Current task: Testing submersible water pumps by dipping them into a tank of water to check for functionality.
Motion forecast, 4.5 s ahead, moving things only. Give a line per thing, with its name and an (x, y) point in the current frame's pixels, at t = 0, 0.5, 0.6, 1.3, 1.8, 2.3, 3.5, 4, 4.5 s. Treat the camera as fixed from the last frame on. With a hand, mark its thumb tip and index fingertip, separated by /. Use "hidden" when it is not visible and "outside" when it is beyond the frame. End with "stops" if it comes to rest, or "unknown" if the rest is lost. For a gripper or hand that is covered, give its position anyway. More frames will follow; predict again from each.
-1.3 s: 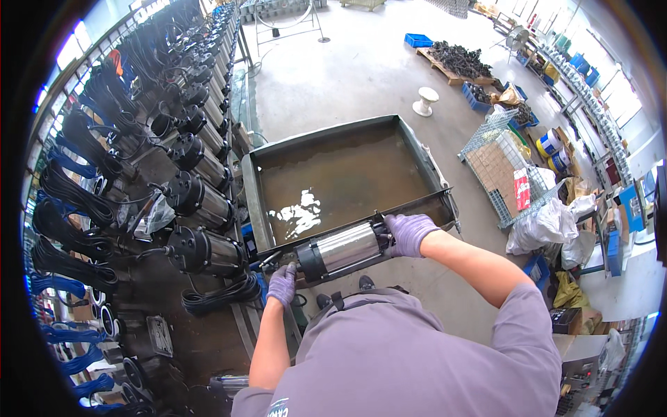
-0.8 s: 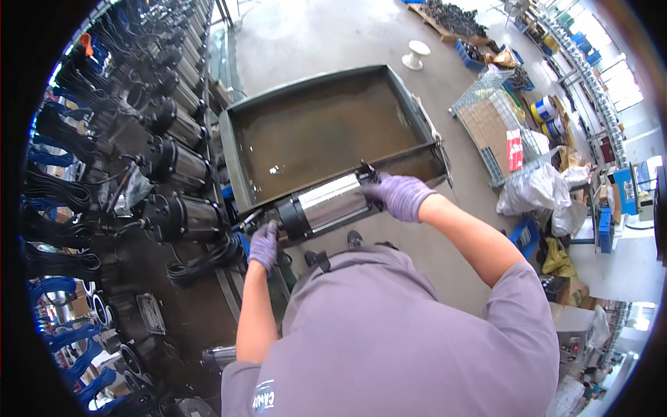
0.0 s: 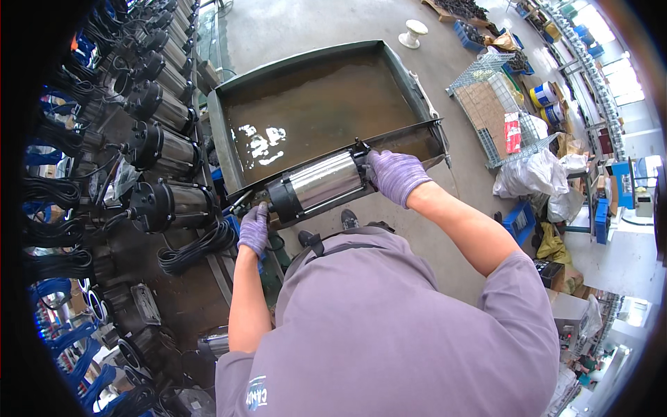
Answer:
steel submersible pump with black ends: (319, 185) (319, 185) (318, 185) (321, 185) (314, 188) (333, 181) (312, 192) (220, 292) (197, 312)
coiled black power cable: (197, 248) (197, 248) (197, 248) (197, 248) (197, 248) (199, 248) hidden (135, 416) (136, 412)
metal socket wrench: hidden hidden hidden (402, 142) (439, 137) hidden hidden hidden hidden
left hand: (264, 204)/(267, 212) (264, 204)/(268, 212) (264, 204)/(268, 212) (263, 205)/(267, 211) (254, 212)/(257, 219) (207, 246)/(210, 262) unknown
right hand: (377, 172)/(381, 165) (378, 171)/(377, 163) (377, 171)/(373, 161) (414, 148)/(414, 140) (437, 145)/(441, 145) (395, 144)/(396, 143) (366, 153)/(361, 149) (258, 251)/(265, 256) (231, 273)/(241, 276)

